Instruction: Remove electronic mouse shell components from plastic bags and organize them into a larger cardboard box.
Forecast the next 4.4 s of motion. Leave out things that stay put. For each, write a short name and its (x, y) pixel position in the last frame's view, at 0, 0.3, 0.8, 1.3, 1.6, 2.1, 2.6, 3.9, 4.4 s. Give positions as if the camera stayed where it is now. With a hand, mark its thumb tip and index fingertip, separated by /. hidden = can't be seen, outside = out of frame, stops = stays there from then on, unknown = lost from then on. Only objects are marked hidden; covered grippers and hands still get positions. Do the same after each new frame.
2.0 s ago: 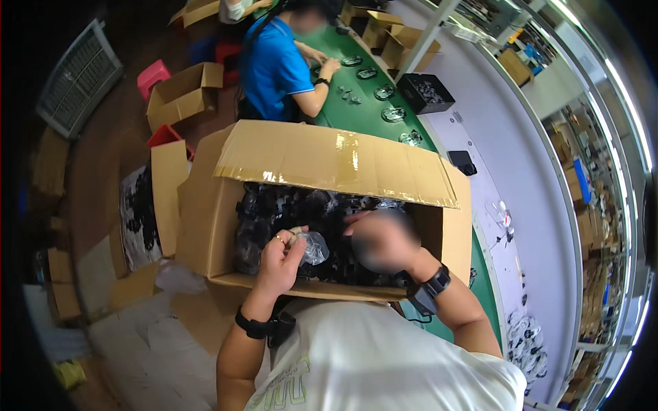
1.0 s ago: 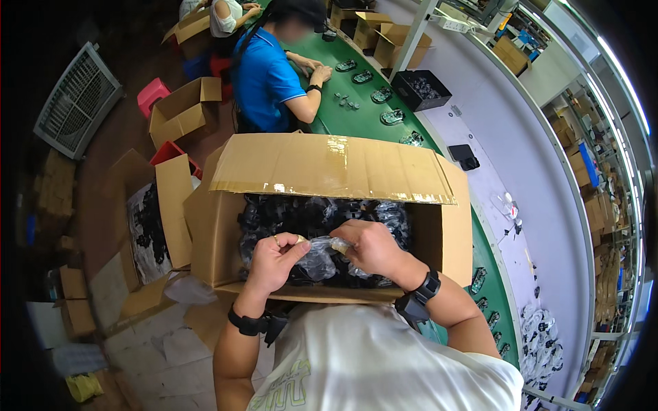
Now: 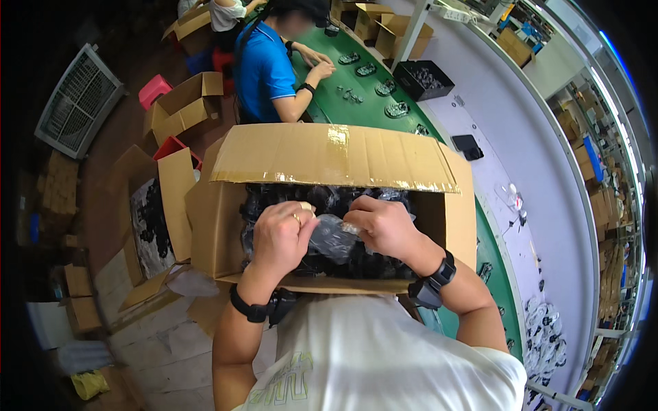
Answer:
clear plastic bag: (332, 237) (343, 251) (378, 298) (375, 261) (367, 265) (363, 264) (353, 270) (379, 268) (378, 294)
clear plastic bag: hidden hidden hidden (332, 244) (319, 244) (322, 228) (329, 212) hidden hidden
left hand: (315, 219)/(309, 218) (320, 223)/(310, 222) (257, 250)/(260, 240) (319, 251)/(322, 237) (303, 222)/(312, 220) (298, 217)/(305, 213) (308, 215)/(289, 199) (325, 216)/(324, 192) (318, 207)/(321, 186)
right hand: (364, 225)/(350, 217) (358, 217)/(358, 206) (363, 295)/(357, 288) (344, 245)/(343, 212) (341, 236)/(339, 235) (341, 231)/(340, 226) (337, 226)/(335, 214) (377, 256)/(377, 261) (377, 294)/(373, 288)

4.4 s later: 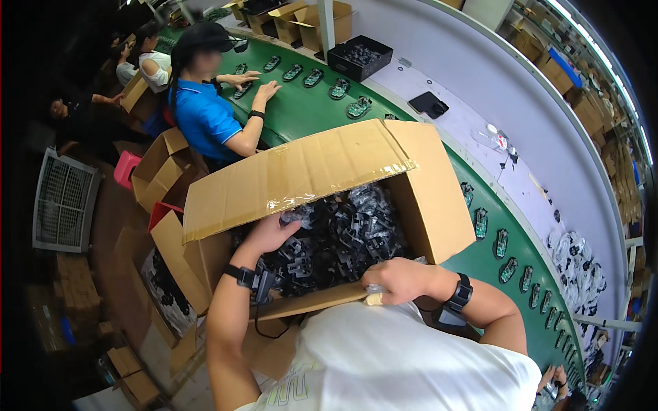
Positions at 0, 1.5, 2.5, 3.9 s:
clear plastic bag: (296, 217) (305, 235) hidden hidden
clear plastic bag: hidden hidden (288, 267) (331, 287)
wad of crumpled clear plastic bags: hidden hidden (357, 257) (331, 249)
left hand: (294, 226)/(290, 205) (275, 240)/(276, 235) (278, 257)/(281, 253) (309, 247)/(313, 243)
right hand: (372, 292)/(368, 287) (330, 233)/(327, 225) (351, 269)/(337, 244) (328, 258)/(327, 246)

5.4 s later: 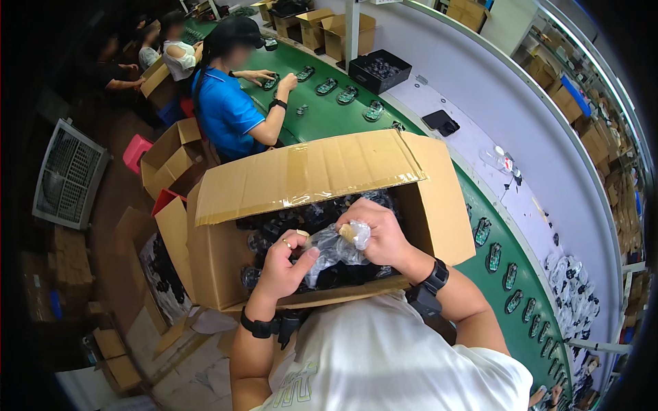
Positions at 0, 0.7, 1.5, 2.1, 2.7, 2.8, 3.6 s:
clear plastic bag: hidden hidden hidden (322, 263) (314, 253) (318, 255) (284, 236)
wad of crumpled clear plastic bags: (358, 234) (350, 248) (383, 292) (335, 241) (348, 234) (346, 238) (332, 263)
left hand: (316, 250)/(313, 249) (307, 238)/(300, 237) (266, 252)/(260, 234) (312, 260)/(310, 248) (288, 257)/(288, 252) (288, 258)/(288, 254) (263, 253)/(262, 256)
right hand: (345, 232)/(342, 225) (356, 239)/(347, 230) (385, 296)/(376, 287) (328, 252)/(318, 234) (353, 242)/(344, 240) (356, 242)/(347, 241) (314, 257)/(310, 239)

